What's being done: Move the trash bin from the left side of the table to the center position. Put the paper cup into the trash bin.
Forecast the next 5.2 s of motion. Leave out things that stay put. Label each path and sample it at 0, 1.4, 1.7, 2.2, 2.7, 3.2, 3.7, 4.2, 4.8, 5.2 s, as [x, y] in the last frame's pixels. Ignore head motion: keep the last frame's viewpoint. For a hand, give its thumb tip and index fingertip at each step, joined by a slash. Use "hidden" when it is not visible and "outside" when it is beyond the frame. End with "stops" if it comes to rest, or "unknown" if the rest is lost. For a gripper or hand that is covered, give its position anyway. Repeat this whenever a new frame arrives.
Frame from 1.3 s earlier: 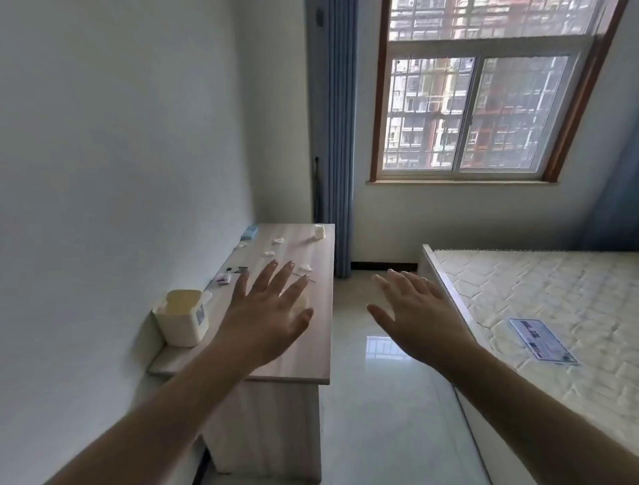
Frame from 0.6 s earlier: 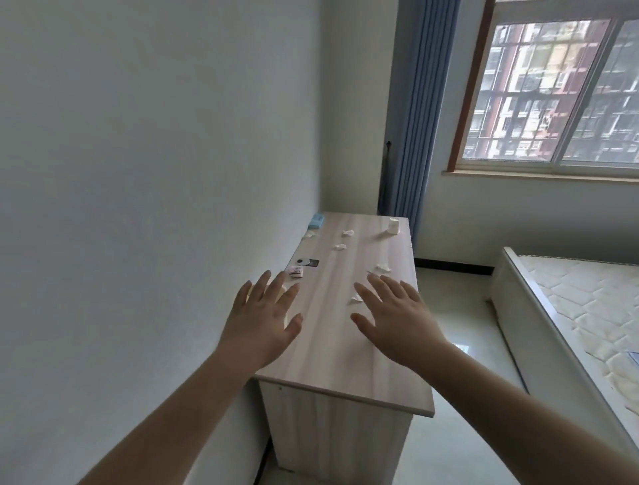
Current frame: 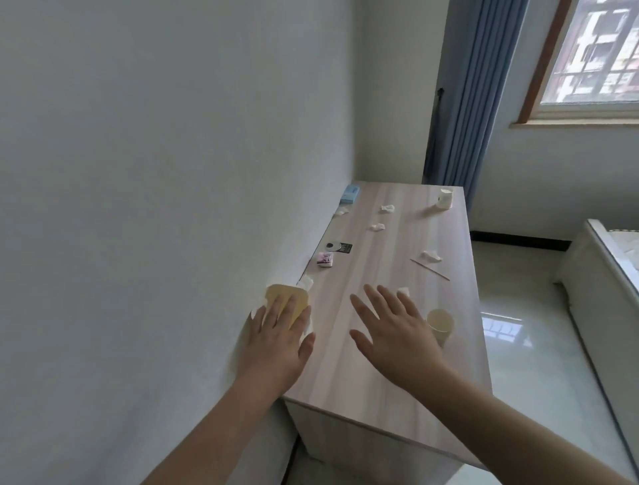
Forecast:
cream square trash bin: [287, 303] [292, 320] [299, 322] [320, 332] [348, 335] [399, 353] [469, 388] [552, 436] [590, 406] [590, 380]
left hand: [310, 329]/[308, 300] [276, 334]/[266, 313] [273, 326]/[263, 303] [266, 309]/[280, 314] [313, 311]/[312, 321] [367, 324]/[366, 334] [453, 354]/[444, 366] [560, 413]/[545, 418] [597, 362]/[581, 369] [600, 335]/[588, 346]
right hand: [349, 327]/[353, 290] [298, 313]/[305, 312] [308, 315]/[309, 313] [330, 318]/[327, 320] [358, 320]/[354, 316] [413, 347]/[408, 337] [510, 418]/[511, 397] outside outside outside

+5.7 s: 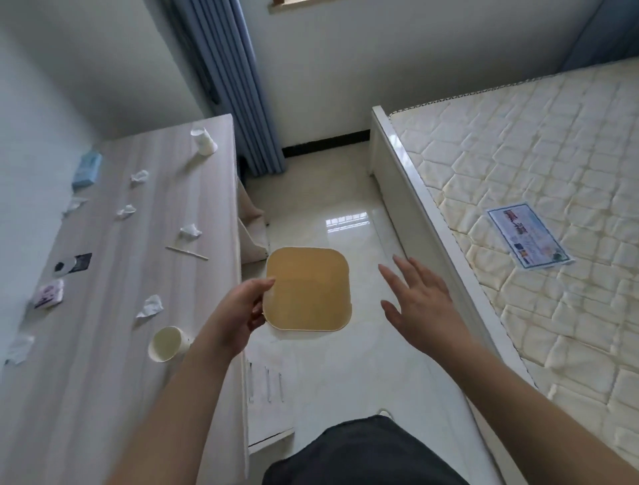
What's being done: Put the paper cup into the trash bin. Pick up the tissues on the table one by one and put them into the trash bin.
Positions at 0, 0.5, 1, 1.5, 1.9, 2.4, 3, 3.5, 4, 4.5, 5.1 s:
cream square trash bin: [308, 290] [238, 265] [89, 279] [21, 343] [17, 372] [65, 424] [81, 423] [88, 400] [75, 400] [76, 398] [48, 348]
paper cup with cream interior: [169, 345] [169, 345] [169, 345] [169, 345] [169, 345] [169, 345] [151, 336] [80, 367] [104, 400] [98, 403] [75, 350]
left hand: [272, 281]/[265, 296] [202, 271]/[205, 280] [38, 304]/[63, 296] outside outside [40, 478]/[49, 476] [54, 475]/[62, 474] [56, 439]/[66, 448] [41, 434]/[58, 446] [39, 431]/[53, 445] [12, 378]/[21, 390]
right hand: [383, 299]/[384, 263] [317, 259]/[308, 227] [200, 254]/[181, 228] [144, 282]/[119, 264] [117, 303]/[87, 294] [188, 350]/[133, 364] [156, 346]/[120, 344] [89, 379]/[35, 374] [122, 409]/[65, 413] [72, 407]/[44, 402] [86, 282]/[79, 283]

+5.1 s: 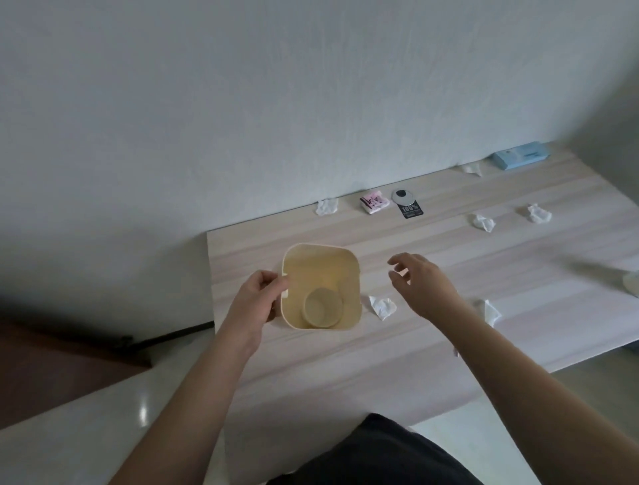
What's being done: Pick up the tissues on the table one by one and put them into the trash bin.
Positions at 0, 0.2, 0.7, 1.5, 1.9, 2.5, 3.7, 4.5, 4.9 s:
cream square trash bin: [321, 287] [334, 285] [335, 265] [311, 233] [315, 235] [341, 274] [379, 342] [451, 303] [453, 304]
paper cup with cream interior: [323, 308] [339, 301] [346, 275] [323, 238] [326, 240] [351, 282] [385, 363] [462, 319] [468, 320]
crumpled white tissue: [382, 307] [382, 307] [378, 307] [328, 212] [342, 233] [380, 244] hidden hidden hidden
crumpled white tissue: [326, 207] [326, 207] [326, 207] [322, 204] [334, 231] [371, 246] hidden hidden hidden
crumpled white tissue: [490, 312] [490, 312] [490, 312] [490, 312] [490, 312] [490, 312] [490, 312] [490, 312] [488, 330]
left hand: [291, 278]/[284, 285] [304, 277]/[300, 283] [304, 265]/[304, 267] [286, 238]/[286, 244] [291, 237]/[287, 245] [314, 276]/[310, 280] [345, 337]/[339, 341] [422, 296]/[414, 303] [424, 301]/[421, 304]
right hand: [392, 272]/[390, 262] [385, 294]/[383, 269] [384, 302]/[375, 295] [332, 205]/[328, 208] [350, 226]/[341, 224] [386, 239]/[377, 238] [466, 321]/[459, 305] [500, 323]/[487, 295] [498, 328]/[489, 326]

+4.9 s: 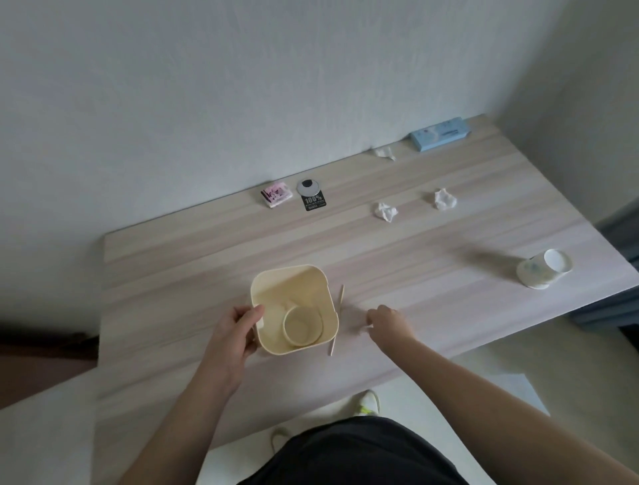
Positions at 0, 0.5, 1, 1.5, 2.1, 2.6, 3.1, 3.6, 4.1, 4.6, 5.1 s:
cream square trash bin: [295, 309] [321, 316] [284, 315] [232, 321] [218, 332] [212, 319] [223, 317] [211, 314] [225, 295] [249, 256] [245, 240]
paper cup with cream interior: [303, 326] [328, 331] [293, 330] [244, 336] [225, 347] [218, 336] [222, 336] [214, 331] [228, 313] [256, 270] [254, 247]
crumpled white tissue: [368, 326] [324, 287] hidden hidden hidden hidden hidden hidden hidden hidden hidden
thin wooden stick: [337, 320] [337, 320] [337, 320] [337, 319] [330, 308] [258, 305] hidden hidden hidden hidden hidden
left hand: [261, 308]/[258, 312] [290, 313]/[285, 318] [250, 318]/[248, 322] [198, 327]/[194, 333] [182, 334]/[181, 338] [180, 321]/[176, 327] [196, 316]/[189, 322] [181, 315]/[177, 321] [193, 295]/[189, 301] [220, 259]/[218, 266] [217, 247]/[216, 256]
right hand: [376, 324]/[370, 322] [326, 291]/[323, 287] [351, 278]/[341, 277] [330, 324]/[344, 318] [341, 317]/[346, 319] [273, 303]/[276, 304] [227, 330]/[231, 330] [206, 309]/[210, 310] [271, 256]/[270, 250] [303, 198]/[302, 197] [278, 200]/[268, 183]

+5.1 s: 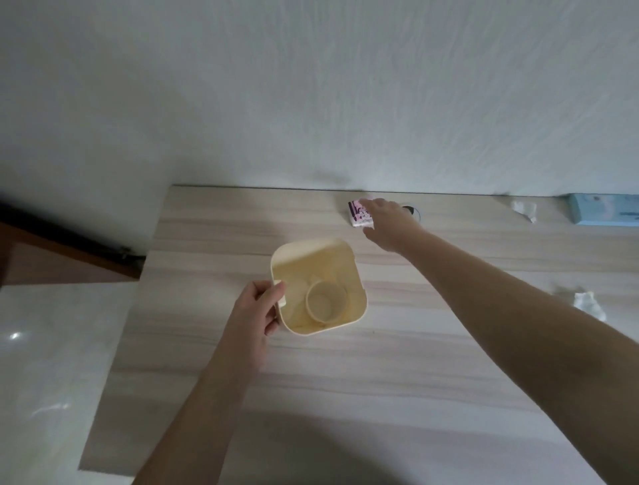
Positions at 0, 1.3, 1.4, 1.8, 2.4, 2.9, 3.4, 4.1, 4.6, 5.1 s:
cream square trash bin: [318, 286] [363, 362] [362, 378] [311, 438] [342, 484] outside outside outside outside outside
paper cup with cream interior: [326, 301] [361, 380] [357, 398] [307, 461] outside outside outside outside outside outside
small pink packet: [361, 213] [433, 331] [383, 357] [313, 378] [325, 434] outside outside outside [599, 449] [598, 421]
left hand: [283, 287]/[277, 292] [322, 349]/[314, 350] [324, 361]/[313, 363] [276, 418]/[265, 416] [300, 448]/[286, 448] outside outside outside [626, 457]/[602, 450] [620, 427]/[609, 430]
right hand: [369, 229]/[364, 201] [435, 358]/[437, 329] [399, 390]/[392, 360] [339, 417]/[329, 386] outside/[414, 482] outside outside outside outside outside

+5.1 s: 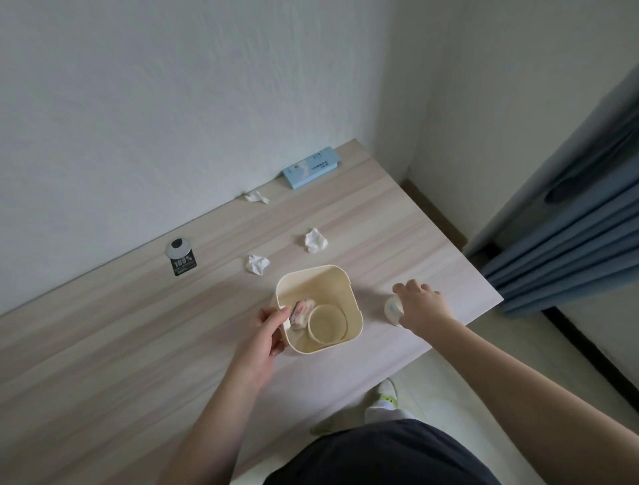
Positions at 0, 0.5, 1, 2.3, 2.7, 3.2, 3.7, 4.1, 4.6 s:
cream square trash bin: [319, 309] [327, 294] [315, 290] [319, 305] [329, 312] [299, 325] [243, 353] [226, 352] [229, 315]
paper cup with cream interior: [327, 325] [336, 310] [326, 305] [331, 324] [333, 335] [302, 349] [242, 374] [225, 372] [238, 330]
small pink packet: [302, 313] [311, 301] [300, 299] [300, 313] [290, 322] [277, 333] [219, 353] [202, 354] [210, 324]
white paper cup with flower print: [395, 309] [398, 253] [371, 221] [331, 290] [322, 310] [303, 333] [255, 359] [234, 364] [243, 327]
left hand: [287, 311]/[279, 317] [297, 295]/[288, 305] [285, 293]/[279, 304] [293, 307]/[285, 317] [304, 308]/[291, 318] [273, 327]/[264, 334] [209, 359]/[208, 360] [191, 357]/[192, 358] [195, 328]/[193, 334]
right hand: [405, 313]/[398, 288] [409, 240]/[399, 254] [388, 220]/[351, 230] [327, 316]/[317, 260] [328, 326]/[308, 284] [298, 355]/[286, 305] [270, 356]/[236, 329] [244, 347]/[221, 325] [267, 258]/[253, 256]

